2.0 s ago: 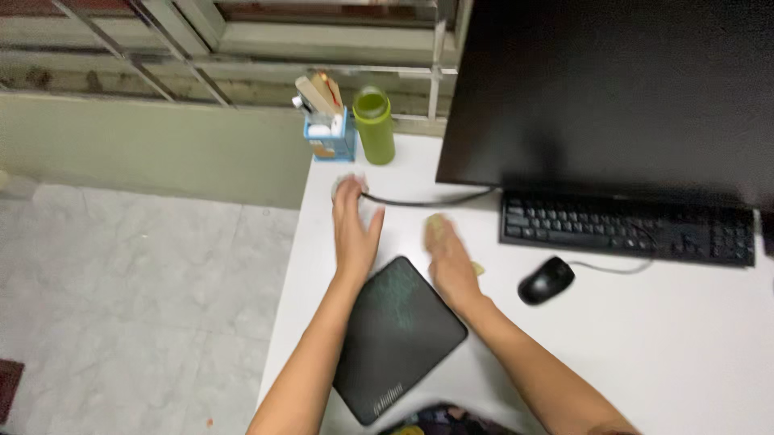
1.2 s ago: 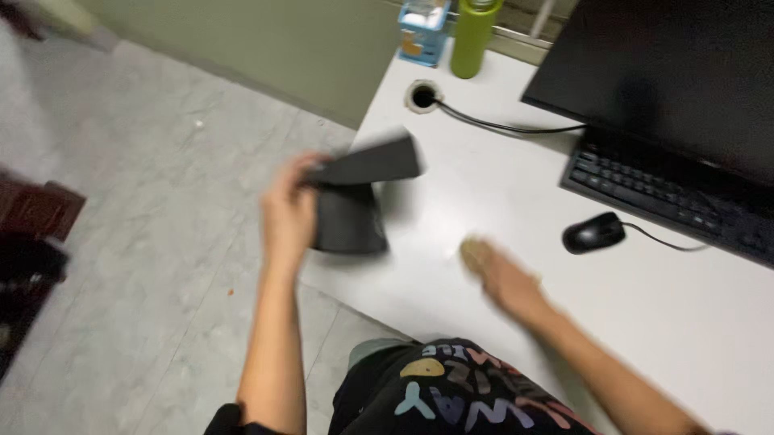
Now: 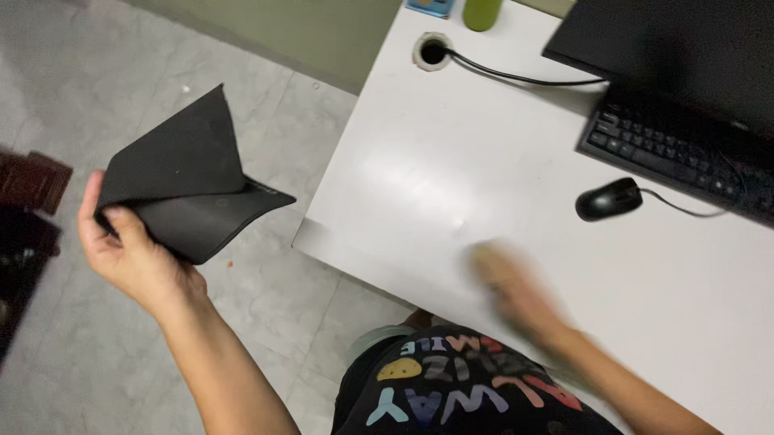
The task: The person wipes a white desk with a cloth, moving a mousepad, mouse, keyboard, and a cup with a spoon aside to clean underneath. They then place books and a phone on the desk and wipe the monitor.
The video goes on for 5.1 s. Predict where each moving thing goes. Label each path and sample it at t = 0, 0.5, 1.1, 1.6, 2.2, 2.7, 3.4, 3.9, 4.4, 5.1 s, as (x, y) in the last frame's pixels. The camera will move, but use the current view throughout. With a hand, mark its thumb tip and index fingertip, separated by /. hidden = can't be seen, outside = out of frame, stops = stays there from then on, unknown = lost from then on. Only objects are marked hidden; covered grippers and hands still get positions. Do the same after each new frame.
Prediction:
yellow-green cloth: (486, 260) (328, 300) (312, 316) (309, 191) (351, 196) (425, 176) (619, 284) (704, 219) outside outside
black mousepad with green print: (187, 184) (203, 159) (186, 195) (203, 214) (314, 88) (427, 86) (486, 171) stops
black wired mouse: (608, 199) (608, 199) (608, 199) (608, 199) (608, 199) (608, 199) (608, 199) (649, 185) (695, 184) (733, 243)
left hand: (110, 199)/(96, 175) (123, 170)/(107, 142) (106, 209)/(86, 181) (131, 220)/(111, 195) (240, 71)/(235, 42) (401, 46)/(406, 16) (585, 181)/(592, 153) (668, 189)/(630, 164) (685, 160)/(710, 182) (701, 265)/(738, 208)
right hand: (504, 265)/(487, 247) (364, 301)/(339, 290) (344, 251)/(336, 241) (321, 185)/(308, 175) (322, 178)/(316, 169) (439, 191)/(426, 180) (630, 305)/(632, 275) (699, 237)/(721, 221) (759, 346)/(755, 326) outside

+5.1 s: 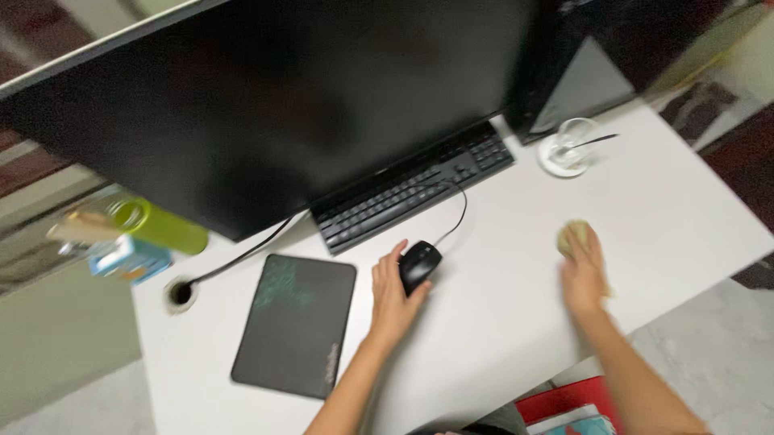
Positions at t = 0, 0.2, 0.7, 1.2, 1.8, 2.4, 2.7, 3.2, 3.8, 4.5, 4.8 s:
yellow-green cloth: (574, 238) (491, 241) (497, 231) (641, 156) (586, 252) (610, 264) stops
black mousepad with green print: (294, 325) (294, 325) (294, 325) (294, 325) (294, 325) (307, 305) (463, 220) (567, 190) (586, 198) (592, 191) (600, 190)
black wired mouse: (418, 265) (469, 248) (551, 184) (557, 182) (566, 185) (566, 185) (560, 182) (558, 188) (555, 196) stops
glass cup with spoon and saucer: (570, 149) (570, 149) (570, 149) (570, 149) (570, 149) (570, 149) (570, 149) (570, 149) (566, 138) (650, 132) (652, 137)
left hand: (429, 285)/(402, 240) (483, 266)/(444, 228) (564, 206)/(522, 180) (574, 196)/(529, 172) (382, 258)/(337, 258) (354, 286)/(337, 285) (486, 236)/(479, 221) (585, 214)/(583, 202) (520, 199)/(490, 188) (527, 173)/(522, 172) (516, 176)/(513, 175)
right hand: (563, 256)/(561, 231) (492, 258)/(494, 244) (520, 252)/(515, 240) (645, 178)/(641, 152) (602, 271)/(580, 247) (518, 210)/(508, 200) (548, 204)/(557, 168) (628, 187)/(592, 183) (586, 145)/(587, 142) (653, 141)/(655, 146) (652, 188)/(669, 188)

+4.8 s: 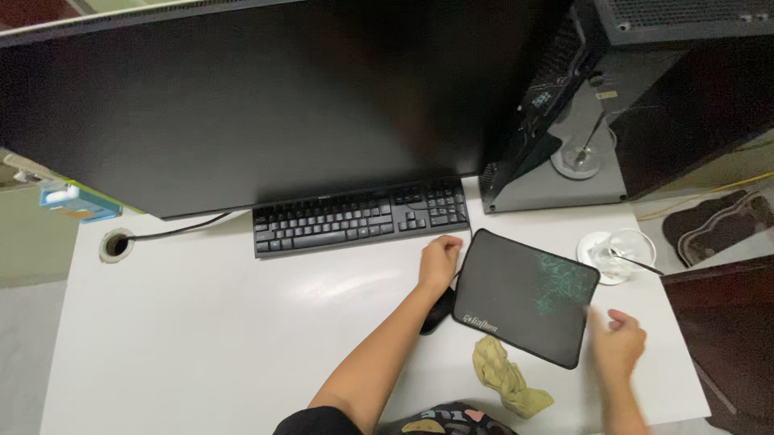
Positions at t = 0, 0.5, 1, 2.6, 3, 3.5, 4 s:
yellow-green cloth: (507, 379) (507, 379) (507, 379) (507, 379) (493, 382) (488, 215) (408, 203)
black mousepad with green print: (525, 297) (516, 301) (516, 301) (501, 295) (506, 295) (501, 321) (496, 329)
black wired mouse: (438, 311) (419, 315) (453, 269) (505, 294) (504, 300) (487, 319) hidden
black keyboard: (360, 219) (359, 223) (359, 221) (291, 282) stops
left hand: (457, 246)/(457, 243) (269, 247)/(252, 261) (256, 254)/(267, 244) (441, 288)/(436, 259) (507, 291)/(486, 242) (489, 317)/(487, 296) (470, 362)/(480, 340)
right hand: (595, 308)/(616, 313) (429, 358)/(409, 302) (468, 305)/(440, 269) (499, 255)/(496, 243) (496, 400)/(490, 366) (496, 234)/(495, 202) (405, 220)/(401, 219)

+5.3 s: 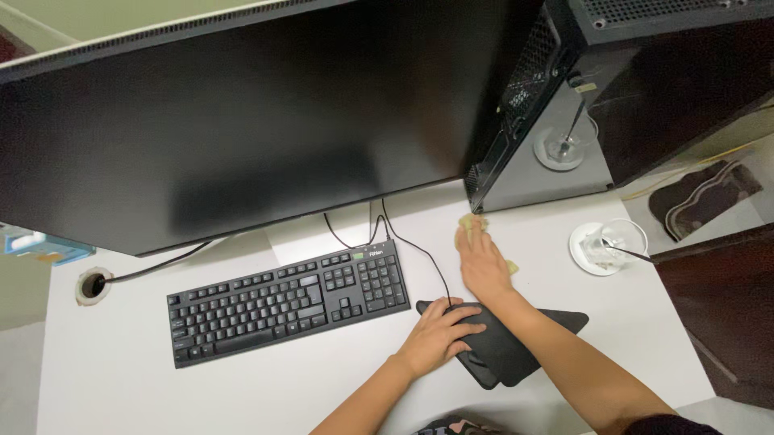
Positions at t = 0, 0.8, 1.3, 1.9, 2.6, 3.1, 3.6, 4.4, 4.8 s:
yellow-green cloth: (473, 233) (534, 265) (578, 289) (426, 212) (457, 211) (491, 245) (540, 216) (553, 286) (708, 339)
black mousepad with green print: (505, 341) (509, 344) (509, 347) (493, 352) (492, 341) (494, 329) (474, 327) (474, 323) (486, 304)
left hand: (466, 352)/(482, 329) (458, 347)/(474, 336) (457, 351)/(475, 338) (455, 347)/(473, 331) (458, 323)/(473, 308) (460, 293)/(467, 289) (453, 289)/(461, 284) (453, 273)/(460, 273) (470, 242)/(463, 244)
right hand: (467, 255)/(463, 225) (579, 350)/(585, 320) (567, 292)/(560, 270) (411, 216)/(414, 217) (452, 238)/(449, 209) (498, 273)/(484, 241) (520, 229)/(540, 206) (564, 331)/(543, 288) (684, 353)/(702, 330)

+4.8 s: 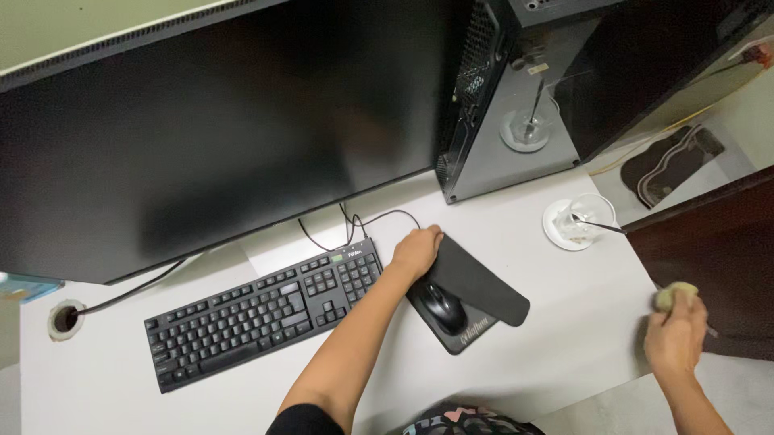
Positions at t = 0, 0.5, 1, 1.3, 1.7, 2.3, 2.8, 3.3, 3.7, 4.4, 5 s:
yellow-green cloth: (677, 297) (574, 311) (574, 311) (574, 311) (574, 311) (574, 311) (574, 311) (574, 311) (574, 311) (415, 338) outside
black mousepad with green print: (468, 294) (473, 263) (471, 261) (478, 266) (486, 266) stops
black wired mouse: (443, 307) (443, 307) (448, 281) (473, 273) (491, 257) (497, 254) stops
black keyboard: (266, 314) (266, 314) (266, 314) (266, 314) (266, 314) (275, 319) (277, 312) (273, 318) (264, 315) outside outside
left hand: (440, 235)/(435, 238) (444, 234)/(439, 217) (470, 308)/(443, 250) (490, 299)/(463, 237) (413, 301)/(390, 262) (150, 347)/(176, 336) (158, 365)/(163, 345) (159, 370)/(159, 352) (127, 360)/(131, 340) outside outside
right hand: (657, 314)/(670, 289) (519, 294)/(535, 262) (470, 265)/(492, 228) (483, 269)/(498, 240) (480, 273)/(496, 235) (365, 271)/(379, 248) (412, 226)/(406, 218) (409, 234)/(404, 225) (411, 225)/(405, 212) (413, 376)/(412, 351) outside

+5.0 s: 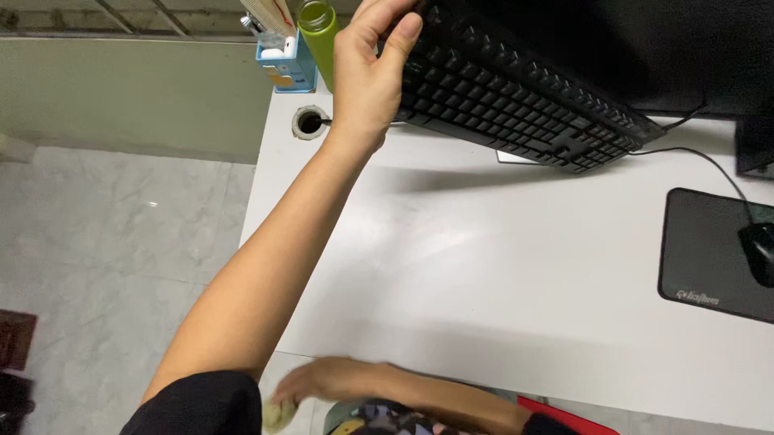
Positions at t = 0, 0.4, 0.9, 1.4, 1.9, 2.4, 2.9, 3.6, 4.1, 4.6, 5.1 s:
yellow-green cloth: (278, 413) (474, 157) (474, 173) (568, 289) (548, 257) outside (577, 301) (577, 301) (547, 295) (538, 279) outside
black keyboard: (520, 97) (498, 93) (516, 97) (555, 122) (563, 184) (567, 183) (579, 180) (598, 171) (622, 164) (645, 171) (645, 171)
left hand: (418, 17)/outside (423, 17)/outside (423, 31)/(431, 1) (389, 73)/(390, 47) (409, 154)/(413, 144) (429, 152)/(436, 150) (437, 150)/(443, 146) (467, 140)/(462, 150) (475, 160)/(458, 148) (461, 184)/(454, 162) (520, 197)/(517, 170)
right hand: (317, 342)/(308, 334) (454, 174)/(450, 166) (482, 185)/(468, 184) (599, 341)/(578, 315) (608, 291)/(610, 270) outside (687, 203)/(693, 198) (711, 180)/(717, 169) (565, 326)/(562, 290) (577, 316)/(573, 287) outside

